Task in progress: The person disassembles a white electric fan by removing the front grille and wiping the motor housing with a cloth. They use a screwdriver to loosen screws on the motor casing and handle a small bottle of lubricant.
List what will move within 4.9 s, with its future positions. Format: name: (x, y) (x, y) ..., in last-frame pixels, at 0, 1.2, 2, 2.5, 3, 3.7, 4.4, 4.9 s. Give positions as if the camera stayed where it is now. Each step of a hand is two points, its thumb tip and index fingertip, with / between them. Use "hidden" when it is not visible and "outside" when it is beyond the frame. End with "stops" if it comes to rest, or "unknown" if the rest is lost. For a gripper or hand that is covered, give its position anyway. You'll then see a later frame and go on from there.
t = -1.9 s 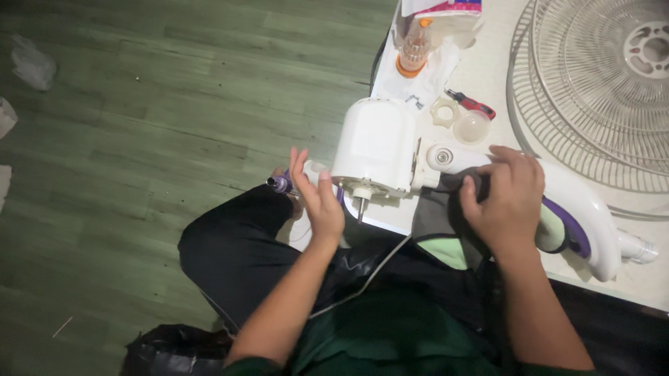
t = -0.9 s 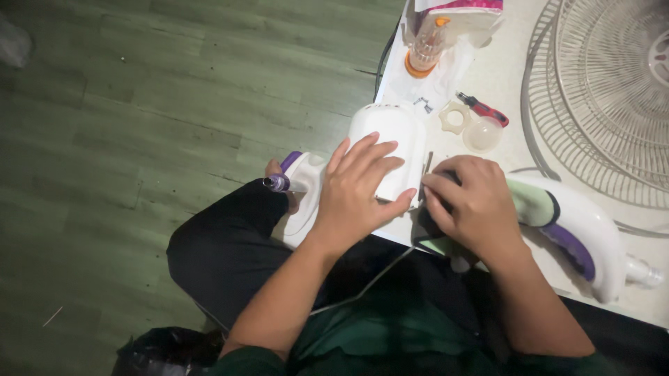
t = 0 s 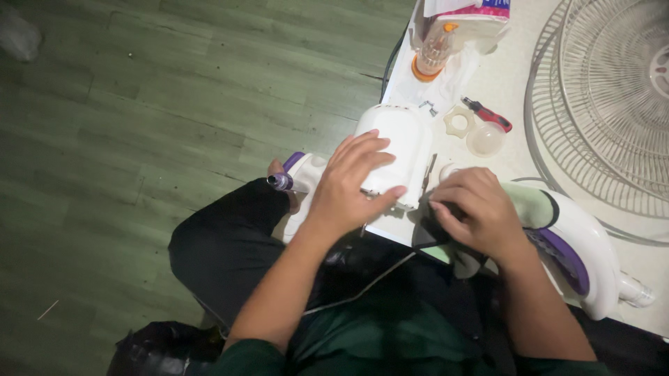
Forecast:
gray and green cloth: (439, 230) (411, 229) (401, 217) (414, 243) (416, 232) (411, 231) stops
left hand: (401, 190)/(390, 161) (373, 190)/(363, 151) (374, 201)/(337, 157) (371, 199)/(339, 163) (382, 204)/(338, 155) (370, 195)/(344, 169) (375, 190)/(353, 171) (376, 186)/(354, 167)
right hand: (434, 205)/(437, 199) (443, 207)/(442, 191) (406, 210)/(414, 192) (441, 236)/(442, 224) (425, 209)/(431, 199) (417, 210)/(425, 200) (416, 210)/(423, 198) (415, 205)/(422, 192)

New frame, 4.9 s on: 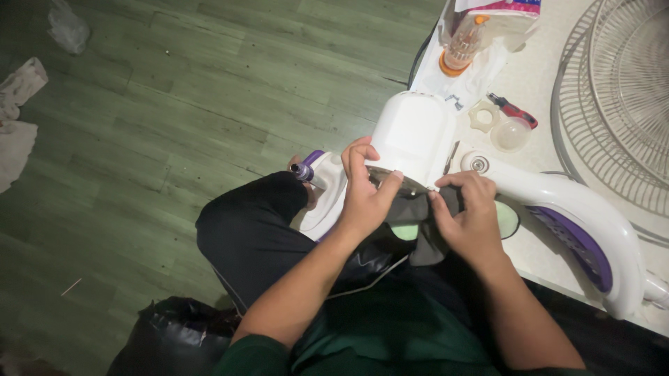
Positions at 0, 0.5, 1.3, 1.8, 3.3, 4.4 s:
white fan motor housing with curved neck: (413, 138) (415, 137) (417, 127) stops
left hand: (396, 176)/(376, 156) (397, 180)/(386, 162) (399, 156)/(409, 142) (397, 164)/(405, 137) (399, 169)/(398, 133) (404, 165)/(386, 135)
right hand: (433, 197)/(441, 184) (424, 195)/(430, 177) (415, 175)/(418, 151) (418, 179)/(420, 153) (418, 178)/(417, 150) (413, 173)/(428, 159)

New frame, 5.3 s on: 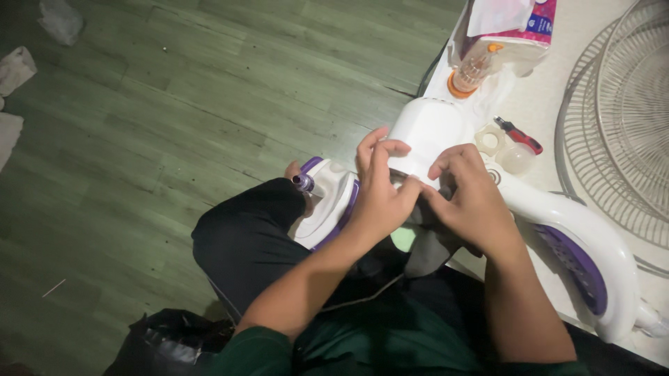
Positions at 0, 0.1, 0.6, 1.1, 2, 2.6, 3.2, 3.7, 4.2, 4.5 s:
white fan motor housing with curved neck: (430, 140) (429, 140) (430, 155) (432, 163) (434, 160) (430, 156) stops
gray and green cloth: (429, 238) (427, 236) (430, 233) (436, 249) (437, 251) (465, 240) (455, 241) stops
red and black screwdriver: (520, 136) (520, 136) (520, 136) (520, 136) (520, 136) (520, 136) (516, 131) (533, 112) (593, 120) (560, 154)
left hand: (414, 179)/(402, 148) (409, 183)/(402, 158) (407, 192)/(396, 174) (429, 207)/(408, 162) (418, 196)/(407, 172) (442, 242)/(428, 205) (429, 230)/(418, 191) (426, 222)/(410, 181) (417, 220)/(406, 184) (408, 218)/(406, 186)
right hand: (422, 191)/(435, 175) (420, 197)/(435, 175) (459, 196)/(471, 189) (464, 216)/(471, 203) (461, 212)/(475, 204) (504, 204)/(516, 197) (519, 140)/(524, 117) (536, 127)/(538, 115) (602, 137)/(602, 125) (570, 168)/(573, 133)

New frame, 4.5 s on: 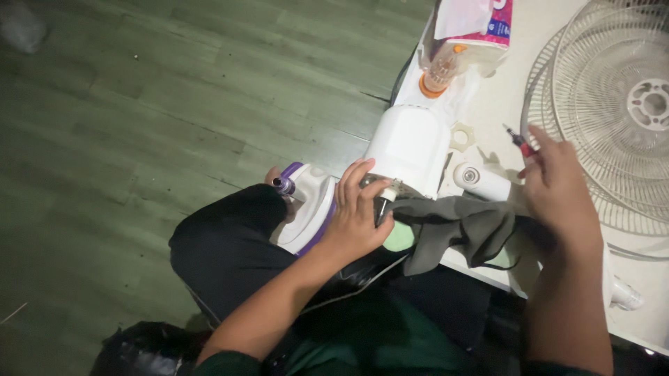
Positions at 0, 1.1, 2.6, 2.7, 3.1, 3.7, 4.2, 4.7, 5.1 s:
red and black screwdriver: (524, 146) (459, 172) (445, 162) (445, 161) (444, 158) (441, 151) (438, 150) (450, 150) (457, 142)
left hand: (388, 212)/(385, 179) (398, 188)/(392, 149) (392, 181)/(400, 156) (393, 182)/(402, 159) (395, 177)/(402, 157) (400, 174)/(403, 159) stops
right hand: (533, 160)/(534, 128) (473, 170)/(463, 165) (451, 162)/(450, 151) (453, 160)/(450, 152) (449, 159)/(448, 149) (444, 150)/(439, 144) (439, 152)/(433, 144) (482, 125)/(448, 165) (473, 120)/(457, 163)

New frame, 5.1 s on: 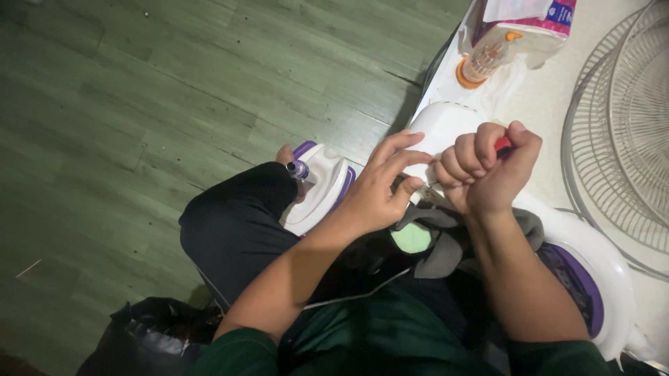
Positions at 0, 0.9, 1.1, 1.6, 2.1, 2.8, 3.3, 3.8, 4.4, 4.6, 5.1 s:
white fan motor housing with curved neck: (441, 138) (441, 139) (444, 139) (440, 140) (439, 138) (442, 136) (435, 143) (436, 143) (436, 144) (435, 145) (427, 140)
red and black screwdriver: (495, 147) (490, 151) (497, 144) (496, 143) (488, 145) (484, 148) (500, 138) (503, 132) (501, 131) (499, 131) (482, 123)
left hand: (426, 180)/(429, 161) (424, 177)/(429, 159) (427, 179)/(430, 159) (424, 178)/(432, 155) (423, 179)/(427, 157) (424, 178)/(431, 153) (420, 190)/(414, 166) (428, 192)/(419, 168) (432, 198)/(416, 171) (433, 203)/(415, 173) (433, 208)/(418, 175)
right hand: (516, 122)/(492, 170) (510, 124)/(485, 170) (518, 121)/(491, 169) (514, 115)/(492, 163) (507, 119)/(484, 170) (502, 122)/(480, 172) (521, 109)/(495, 160) (529, 101)/(498, 154) (527, 101)/(495, 152) (523, 102)/(492, 152) (507, 93)/(477, 139)

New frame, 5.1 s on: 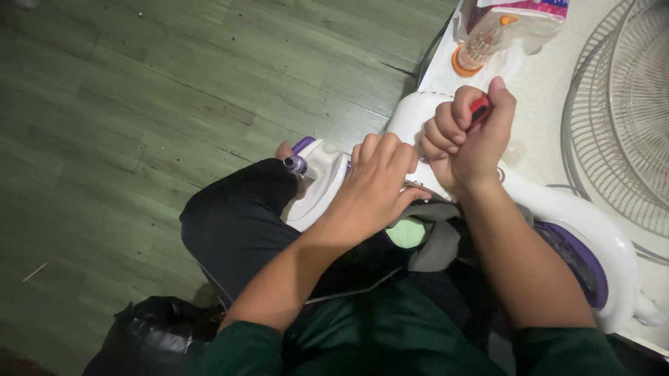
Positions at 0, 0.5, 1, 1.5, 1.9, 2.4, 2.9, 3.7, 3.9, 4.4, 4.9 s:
red and black screwdriver: (475, 111) (466, 109) (510, 159) (482, 196) (488, 204) (488, 211) (490, 203) (490, 211) (492, 213) (489, 213) (482, 215)
left hand: (428, 199)/(412, 166) (428, 199)/(410, 166) (424, 194)/(409, 165) (411, 196)/(408, 167) (415, 200)/(408, 167) (418, 199)/(409, 166) (415, 197)/(408, 168) stops
right hand: (499, 79)/(470, 128) (491, 73)/(462, 123) (541, 134)/(497, 165) (511, 189)/(479, 201) (521, 198)/(483, 204) (518, 207)/(483, 212) (523, 196)/(485, 206) (524, 205)/(487, 207) (525, 208)/(485, 212) (519, 208)/(484, 211) (512, 210)/(478, 213)

